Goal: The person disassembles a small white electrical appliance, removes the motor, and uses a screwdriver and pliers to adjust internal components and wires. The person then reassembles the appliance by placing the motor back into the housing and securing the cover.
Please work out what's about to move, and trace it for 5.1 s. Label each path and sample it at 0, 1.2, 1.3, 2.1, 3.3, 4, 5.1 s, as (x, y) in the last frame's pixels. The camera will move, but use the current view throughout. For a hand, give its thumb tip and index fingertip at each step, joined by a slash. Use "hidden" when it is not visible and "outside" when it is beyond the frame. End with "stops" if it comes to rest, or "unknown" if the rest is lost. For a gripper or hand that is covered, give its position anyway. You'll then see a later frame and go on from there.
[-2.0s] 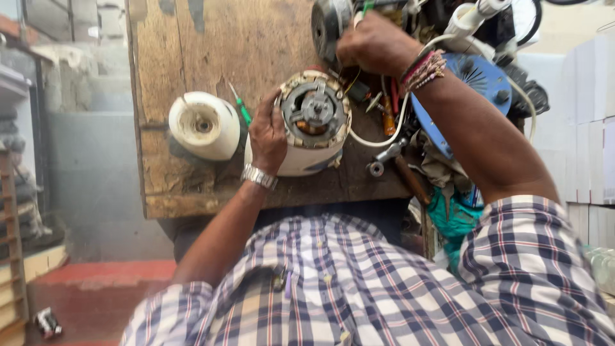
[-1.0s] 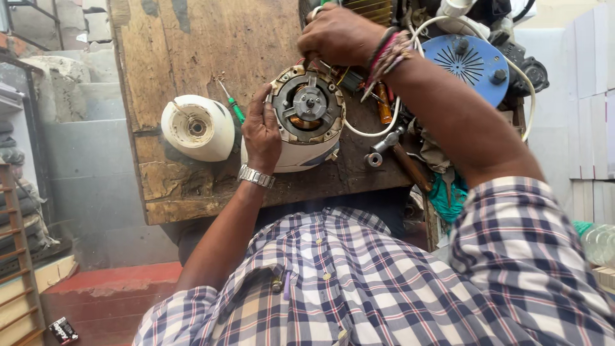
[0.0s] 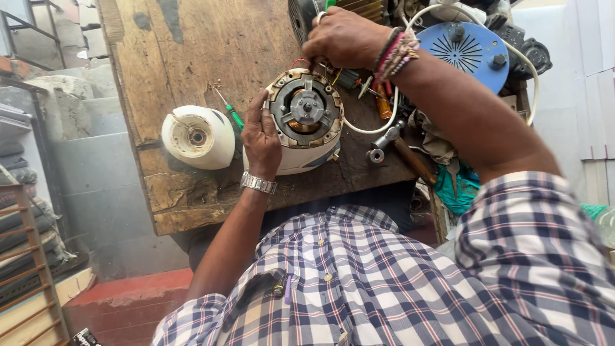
small green-handled pliers: (330, 6) (332, 6) (334, 1) hidden (363, 146) (330, 145) (312, 150)
right hand: (317, 52)/(318, 63) (295, 56)/(299, 52) (293, 63)/(299, 57) (345, 69)/(344, 63) (350, 147)/(352, 132) (327, 152)/(332, 142) (299, 153)/(304, 147)

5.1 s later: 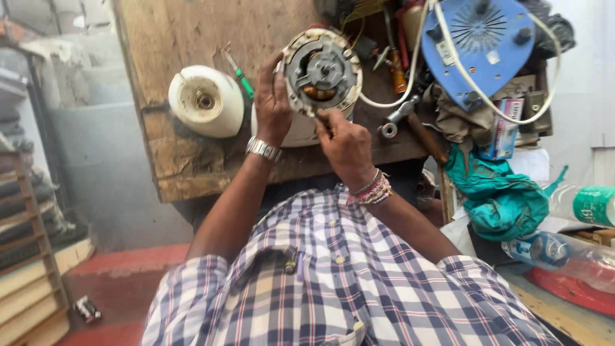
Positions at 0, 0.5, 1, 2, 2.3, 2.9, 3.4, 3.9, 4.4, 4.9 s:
small green-handled pliers: (323, 122) (317, 138) (350, 121) (336, 105) (343, 125) (351, 135) (380, 131) (348, 137) (316, 143) (313, 115)
left hand: (278, 76)/(280, 53) (301, 108)/(284, 81) (309, 123)/(294, 91) (311, 114)/(295, 95) (320, 120)/(300, 97) (293, 120)/(286, 114) (278, 121)/(267, 120) (300, 134)/(292, 124) (309, 151)/(314, 146) (308, 125)/(307, 117)
right hand: (309, 124)/(315, 119) (315, 146)/(318, 138) (344, 129)/(348, 116) (329, 115)/(333, 102) (338, 136)/(342, 120) (352, 144)/(354, 133) (362, 133)/(368, 112) (345, 120)/(345, 113) (319, 155)/(324, 144) (344, 126)/(355, 106)

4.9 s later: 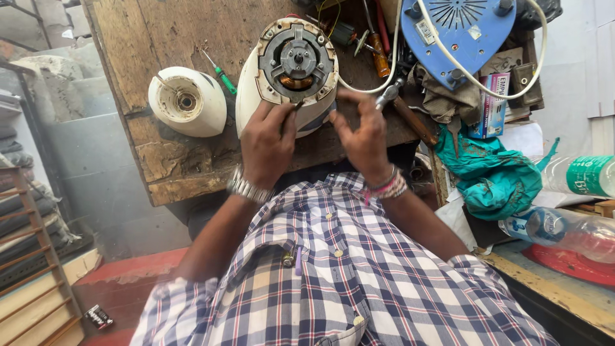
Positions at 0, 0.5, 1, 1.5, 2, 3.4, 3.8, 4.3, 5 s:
white conical top cover: (186, 101) (186, 101) (186, 101) (186, 101) (186, 101) (186, 101) (186, 101) (186, 101) (182, 86)
small green-handled pliers: (296, 107) hidden hidden hidden (299, 166) (288, 104) (295, 137) (400, 86) (413, 91)
left hand: (292, 118)/(290, 110) (300, 111)/(303, 102) (301, 109)/(304, 103) (304, 112)/(304, 111) (299, 142)/(303, 131) (274, 112)/(267, 87) (273, 112)/(266, 90) (242, 131)/(219, 130) (194, 92)/(173, 95)
right hand: (329, 115)/(339, 94) (319, 105)/(325, 70) (318, 106)/(325, 69) (320, 106)/(326, 68) (313, 143)/(303, 137) (293, 113)/(290, 102) (301, 143)/(297, 133) (405, 80)/(410, 62) (322, 160)/(324, 155)

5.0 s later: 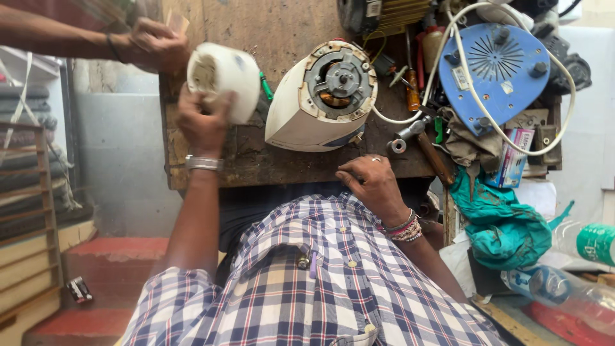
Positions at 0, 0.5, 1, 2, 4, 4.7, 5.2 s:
white appliance housing with motor: (323, 98) (323, 98) (323, 98) (321, 115) (325, 117) (316, 112) (343, 86)
white conical top cover: (224, 82) (267, 25) (329, 28) (344, 69) hidden (344, 73) (416, 52)
left hand: (232, 90)/(211, 89) (205, 0)/outside (301, 39)/(281, 18) (345, 83)/(345, 25) (297, 73)/(294, 48) (261, 99)/(266, 112) (296, 85)/(302, 82)
right hand: (340, 177)/(343, 173) (330, 195)/(333, 191) (327, 201)/(329, 195) (353, 29)/(343, 26) unknown

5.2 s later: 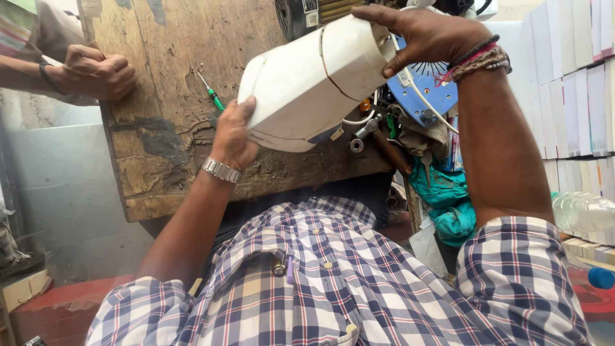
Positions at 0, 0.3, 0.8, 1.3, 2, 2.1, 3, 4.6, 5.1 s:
white appliance housing with motor: (296, 94) (296, 96) (298, 76) (278, 68) (255, 73) (259, 78) (270, 92) (260, 83) (258, 86)
white conical top cover: (357, 56) (359, 58) (371, 90) (289, 117) hidden hidden hidden hidden hidden
left hand: (249, 98)/(255, 94) (253, 102)/(258, 85) (262, 99)/(253, 45) (259, 82)/(287, 30) (263, 148)/(293, 110) (266, 155)/(296, 116) (190, 63)/(187, 48) (208, 32)/(212, 24) unknown
right hand: (388, 74)/(356, 10) (390, 82)/(361, 9) (371, 136)/(384, 53) (272, 142)/(318, 77) (270, 123)/(279, 101) (286, 119)/(286, 102) (321, 41)/(309, 22) (327, 66)/(304, 56) (325, 57)/(297, 61)

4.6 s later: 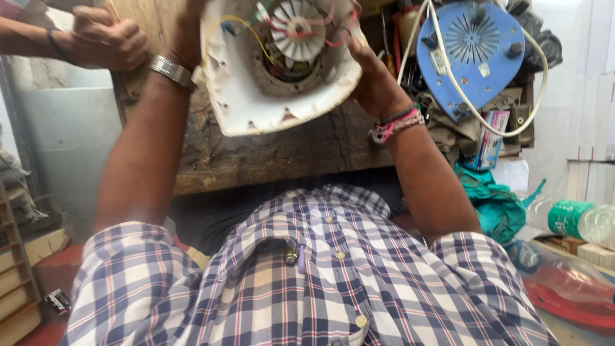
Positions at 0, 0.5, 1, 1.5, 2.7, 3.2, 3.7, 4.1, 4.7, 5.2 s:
white appliance housing with motor: (281, 60) (278, 65) (290, 69) (288, 94) (293, 112) (302, 111) (302, 106) (300, 91) (288, 91) (288, 87)
right hand: (357, 48)/(331, 32) (357, 37)/(322, 37) (361, 63)/(328, 42) (354, 105)/(334, 58) (359, 138)/(342, 84) (367, 137)/(346, 86) (370, 130)/(345, 83) (366, 103)/(345, 64) (355, 107)/(334, 63) (360, 104)/(339, 63)

